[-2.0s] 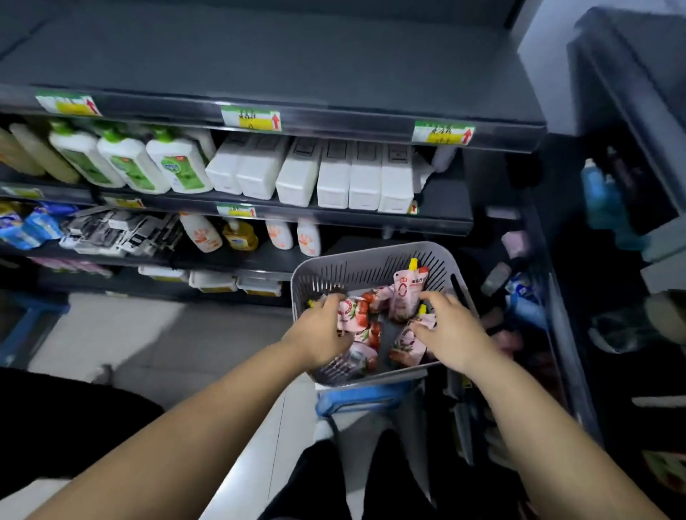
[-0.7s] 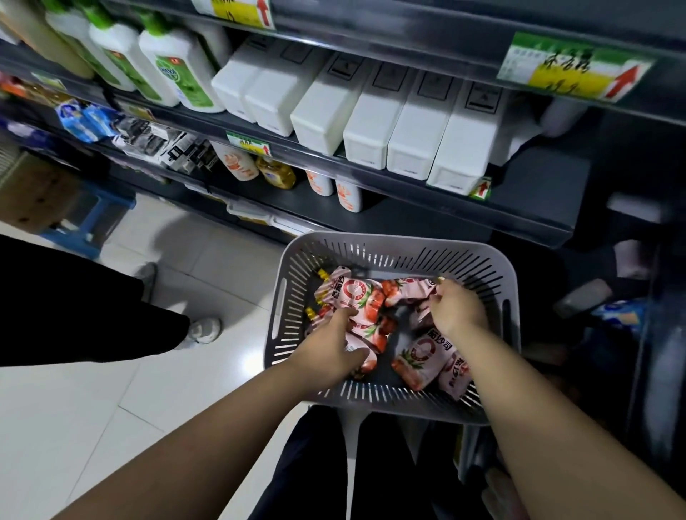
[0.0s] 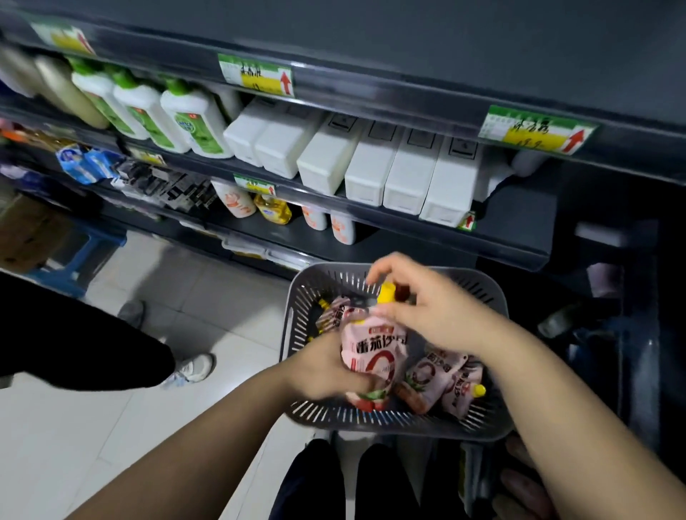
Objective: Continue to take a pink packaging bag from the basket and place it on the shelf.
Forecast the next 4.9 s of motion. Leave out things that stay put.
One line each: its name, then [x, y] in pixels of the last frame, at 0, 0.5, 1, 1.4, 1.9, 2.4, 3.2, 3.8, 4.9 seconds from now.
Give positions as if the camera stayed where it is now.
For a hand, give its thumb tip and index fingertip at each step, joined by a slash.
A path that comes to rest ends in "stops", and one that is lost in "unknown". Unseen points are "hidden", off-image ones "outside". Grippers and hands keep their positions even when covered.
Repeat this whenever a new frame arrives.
pink ketchup pouch with yellow cap: [374, 359] [342, 340] [333, 341] [338, 348] [343, 330] [345, 305] outside hidden hidden
pink ketchup pouch with yellow cap: [404, 316] [404, 316] [413, 315] [419, 325] [434, 318] [448, 333] outside hidden hidden
left hand: [375, 388]/[379, 354] [361, 362]/[358, 344] [345, 348]/[339, 338] [350, 355]/[342, 345] [354, 342]/[348, 326] [354, 330]/[353, 297] outside/[671, 358] unknown
right hand: [367, 308]/[365, 285] [353, 332]/[351, 333] [397, 307]/[398, 321] [402, 321]/[406, 323] [412, 318]/[412, 312] [431, 329]/[437, 311] unknown

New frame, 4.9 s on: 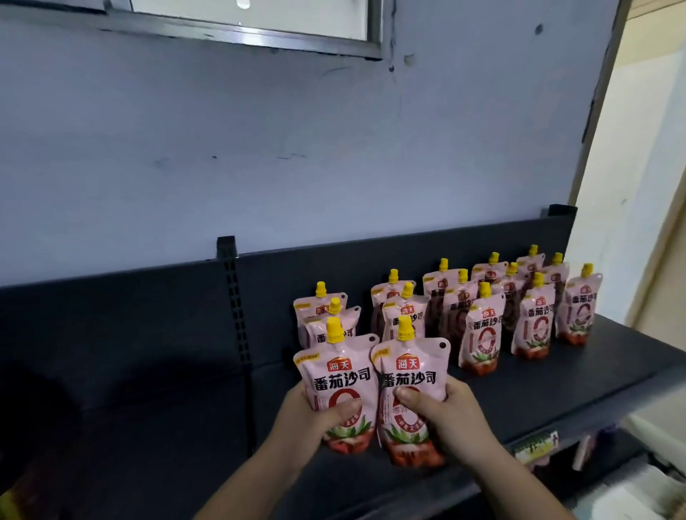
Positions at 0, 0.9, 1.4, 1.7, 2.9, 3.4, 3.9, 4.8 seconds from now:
pink ketchup pouch with yellow cap: [341, 391] [329, 381] [331, 379] [335, 378] [354, 370] stops
pink ketchup pouch with yellow cap: [411, 401] [409, 399] [431, 370] [433, 369] [445, 333] [442, 351] [416, 352] [433, 343]
left hand: [365, 413]/[359, 386] [343, 411]/[328, 378] [349, 404]/[327, 372] [343, 396]/[317, 364] [467, 363]/[440, 335] [460, 388]/[437, 349] [431, 381]/[408, 354] [334, 402]/[316, 394]
right hand: [398, 397]/[395, 382] [398, 408]/[388, 383] [421, 376]/[417, 357] [421, 377]/[418, 359] [450, 317]/[436, 311] [440, 296]/[440, 297] [435, 363]/[429, 357] [383, 339]/[384, 323]

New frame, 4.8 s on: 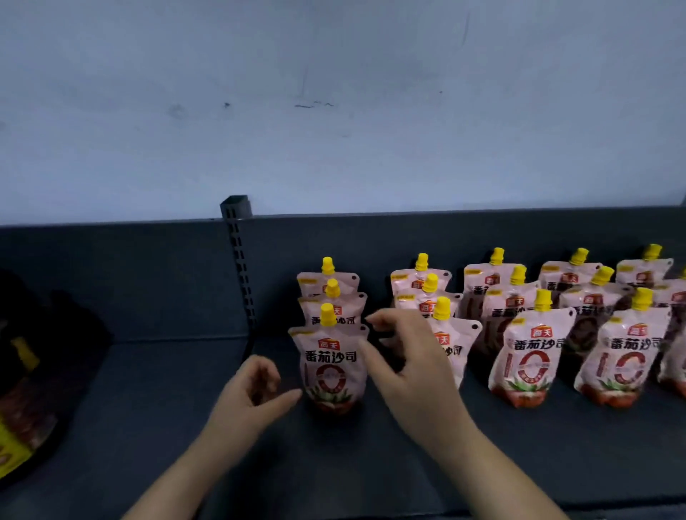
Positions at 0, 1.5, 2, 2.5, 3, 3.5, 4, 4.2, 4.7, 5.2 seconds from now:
left hand: [302, 398]/[283, 384] [325, 410]/[311, 374] [265, 447]/[238, 399] outside unknown
right hand: [359, 343]/[364, 323] [337, 426]/[353, 360] unknown

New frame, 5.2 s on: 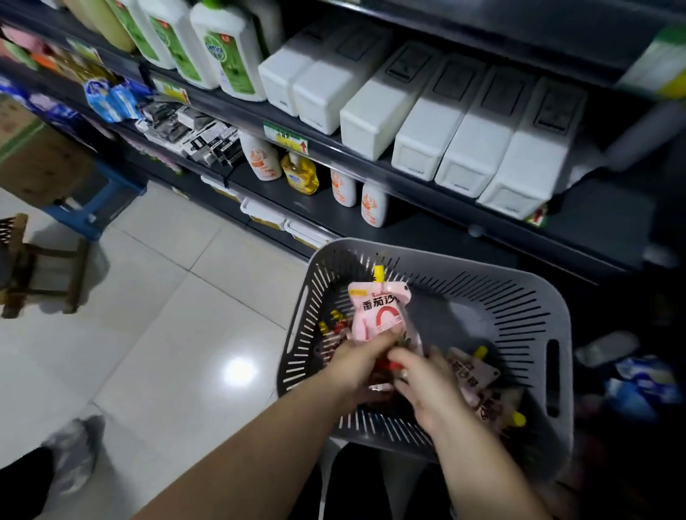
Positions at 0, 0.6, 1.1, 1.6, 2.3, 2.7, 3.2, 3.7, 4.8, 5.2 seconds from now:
pink ketchup pouch with yellow cap: [379, 321] [379, 323] [385, 348] [389, 362] [341, 349] [339, 349] [352, 328] [399, 309] hidden hidden
pink ketchup pouch with yellow cap: hidden hidden hidden hidden [377, 336] [388, 333] [429, 338] [559, 417] hidden hidden
left hand: [400, 332]/[396, 341] [395, 352]/[387, 336] [383, 400]/[393, 375] [402, 381]/[397, 357] [358, 333]/[352, 327] [356, 333]/[348, 326] [379, 319]/[372, 307] [436, 316]/[451, 292] unknown
right hand: [385, 348]/[396, 340] [395, 352]/[386, 360] [416, 304]/[401, 314] [418, 312]/[403, 324] [389, 349]/[398, 330] [401, 351]/[404, 342] [410, 361]/[424, 330] [494, 398]/[526, 345] unknown

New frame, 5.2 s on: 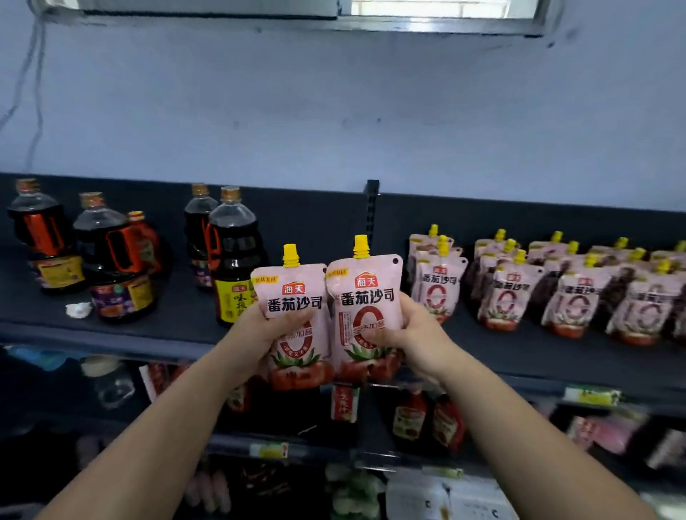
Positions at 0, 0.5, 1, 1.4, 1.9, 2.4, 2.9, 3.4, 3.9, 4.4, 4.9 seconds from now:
pink ketchup pouch with yellow cap: [294, 326] [441, 300] [455, 308] [454, 307] [443, 308] [445, 307] [446, 307] [446, 307] [446, 307] hidden hidden
pink ketchup pouch with yellow cap: [366, 318] [538, 279] [520, 297] [554, 293] [565, 303] [572, 309] [585, 310] [585, 310] hidden hidden hidden
left hand: [309, 317]/[313, 306] [456, 303]/[450, 287] [464, 326]/[460, 305] [452, 344]/[443, 305] [436, 336]/[430, 311] [438, 340]/[430, 314] [434, 337]/[413, 313] [422, 343]/[397, 315] [169, 425]/[128, 379] outside outside
right hand: [361, 337]/[360, 299] [491, 321]/[492, 297] [494, 342]/[496, 320] [516, 350]/[522, 322] [518, 348]/[520, 327] [519, 348]/[526, 334] [552, 344]/[562, 323] [517, 326]/[525, 307] [246, 383]/[243, 350] outside outside

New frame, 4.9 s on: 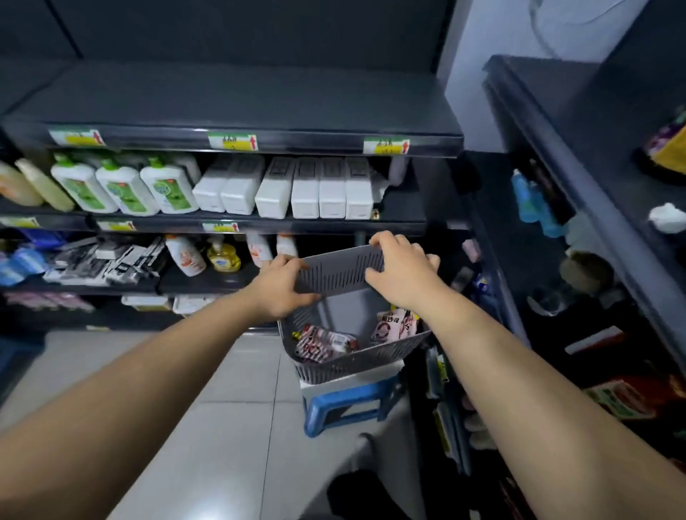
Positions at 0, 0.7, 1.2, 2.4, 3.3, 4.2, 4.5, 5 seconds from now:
pink ketchup pouch with yellow cap: [325, 343] [337, 340] [324, 348] [339, 300] [350, 322] [321, 325] [317, 323] [316, 318]
pink ketchup pouch with yellow cap: [388, 327] [388, 327] [388, 327] [388, 327] [388, 327] [372, 334] [365, 333] [359, 315]
left hand: [320, 295]/[304, 265] [332, 320]/[316, 313] [327, 322]/[337, 340] [350, 295]/[347, 297] [351, 328]/[350, 325] [334, 316]/[325, 321] [329, 316]/[321, 319] [328, 313]/[320, 314]
right hand: [365, 266]/[371, 241] [351, 325]/[350, 317] [337, 337]/[336, 344] [347, 300]/[348, 295] [353, 292]/[350, 300] [366, 330]/[376, 334] [363, 336]/[368, 339] [356, 323]/[357, 319]

